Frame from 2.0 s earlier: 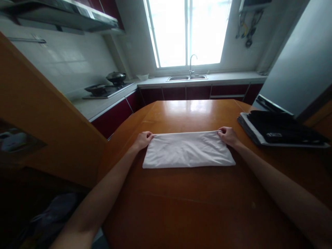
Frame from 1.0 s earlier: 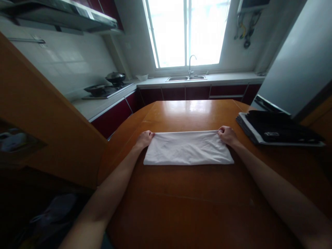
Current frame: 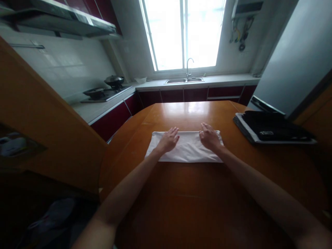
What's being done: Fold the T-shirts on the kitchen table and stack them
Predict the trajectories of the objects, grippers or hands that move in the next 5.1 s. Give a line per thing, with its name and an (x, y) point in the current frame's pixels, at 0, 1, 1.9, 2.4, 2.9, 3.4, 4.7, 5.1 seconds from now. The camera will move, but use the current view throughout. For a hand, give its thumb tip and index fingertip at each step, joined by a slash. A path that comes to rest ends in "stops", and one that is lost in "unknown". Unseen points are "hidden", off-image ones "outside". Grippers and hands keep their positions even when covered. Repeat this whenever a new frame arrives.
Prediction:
white T-shirt: (186, 147) (186, 147) (186, 147) (186, 147) (186, 147) (190, 148) (186, 118) (193, 144)
left hand: (177, 137)/(178, 130) (188, 150)/(190, 141) (166, 138)/(165, 131) (171, 138)/(170, 132) (182, 142)/(180, 134) (182, 144)/(181, 136) (154, 111)/(152, 109) (156, 154)/(158, 153)
right hand: (201, 132)/(202, 125) (189, 152)/(190, 142) (204, 141)/(206, 132) (209, 137)/(211, 131) (227, 131)/(224, 131) (219, 133)/(220, 131) (216, 109)/(219, 108) (232, 146)/(228, 148)

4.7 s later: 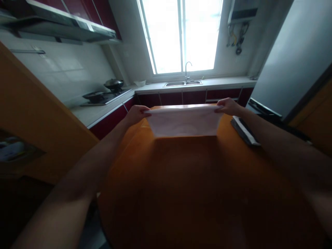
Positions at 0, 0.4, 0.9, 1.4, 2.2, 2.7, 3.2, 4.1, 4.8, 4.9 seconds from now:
white T-shirt: (184, 121) (190, 147) (194, 171) (198, 171) (198, 171) (201, 167) (196, 169) (184, 173) (183, 167) (181, 168)
left hand: (152, 115)/(151, 112) (154, 157)/(157, 156) (146, 175)/(151, 170) (198, 157)/(197, 147) (193, 154)/(191, 144) unknown
right hand: (213, 111)/(216, 110) (230, 148)/(226, 150) (244, 174)/(235, 169) (197, 153)/(198, 144) (222, 144)/(223, 137) (227, 147)/(228, 145) unknown

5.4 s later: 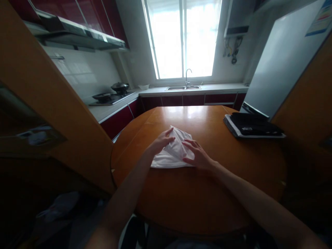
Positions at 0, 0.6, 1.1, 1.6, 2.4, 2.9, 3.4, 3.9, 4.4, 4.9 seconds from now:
white T-shirt: (175, 149) (169, 151) (169, 152) (169, 152) (173, 154) (173, 154) (173, 154) (173, 154) (168, 152) (171, 152)
left hand: (178, 138)/(173, 128) (164, 146)/(162, 133) (160, 151)/(160, 137) (158, 146)/(158, 138) (175, 152)/(174, 144) (174, 147)/(174, 139) (178, 145)/(178, 138) (165, 140)/(163, 135) (161, 138)/(159, 137) (162, 141)/(160, 140)
right hand: (184, 159)/(181, 143) (184, 164)/(176, 152) (184, 166)/(177, 155) (183, 160)/(178, 152) (176, 142)/(176, 134) (185, 135)/(186, 131) (179, 144)/(180, 137) (177, 143)/(178, 135) (173, 148)/(172, 143) (185, 139)/(186, 141)

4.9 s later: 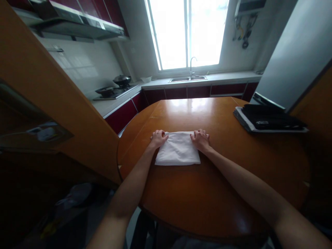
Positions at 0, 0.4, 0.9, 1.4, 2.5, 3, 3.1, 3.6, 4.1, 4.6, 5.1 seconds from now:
white T-shirt: (178, 149) (178, 148) (178, 147) (179, 144) (293, 120) (313, 102) (304, 102) (275, 111) (269, 112) (270, 114) (270, 114)
left hand: (168, 136)/(165, 135) (169, 133)/(167, 130) (168, 130)/(166, 127) (169, 126)/(167, 123) (257, 108)/(249, 105) (286, 92)/(277, 90) (285, 92)/(279, 89) (253, 100)/(250, 98) (249, 103)/(247, 100) (264, 110)/(260, 103) (277, 121)/(271, 115)
right hand: (191, 134)/(193, 136) (191, 135)/(194, 135) (191, 135)/(193, 135) (190, 130)/(193, 127) (308, 109)/(310, 108) outside (328, 86)/outside (279, 97)/(283, 96) (271, 104)/(275, 103) (259, 103)/(259, 102) (275, 111)/(276, 108)

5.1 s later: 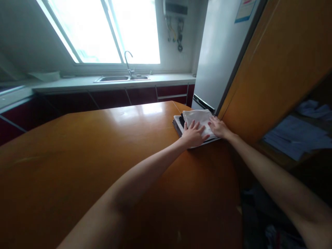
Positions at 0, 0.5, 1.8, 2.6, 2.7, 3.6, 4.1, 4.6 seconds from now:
white T-shirt: (202, 122) (202, 122) (202, 122) (202, 122) (202, 122) (202, 122) (205, 125) (186, 139)
left hand: (211, 135)/(206, 126) (145, 156)/(143, 145) unknown
right hand: (209, 121)/(209, 117) (165, 139)/(164, 131) (118, 190)/(121, 174) (118, 189)/(121, 174) unknown

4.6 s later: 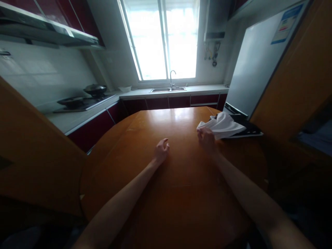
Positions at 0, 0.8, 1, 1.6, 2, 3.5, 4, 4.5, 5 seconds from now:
white T-shirt: (222, 126) (176, 152) (172, 146) (169, 160) (170, 154) (132, 115) (115, 133) (117, 130) (117, 130)
black printed T-shirt: (247, 127) (247, 127) (247, 127) (247, 127) (247, 127) (247, 127) (247, 127) (232, 121) (201, 138)
left hand: (167, 144)/(168, 139) (167, 149)/(169, 146) (163, 147)/(164, 143) (157, 150)/(161, 147) (140, 135)/(141, 134) (112, 123)/(116, 122) (122, 140)/(122, 138) unknown
right hand: (199, 132)/(197, 133) (193, 140)/(194, 141) (196, 142)/(193, 141) (200, 151)/(202, 152) (201, 133)/(200, 134) (202, 137)/(201, 137) (200, 138)/(199, 138) (232, 126)/(231, 125) (181, 148)/(180, 149)

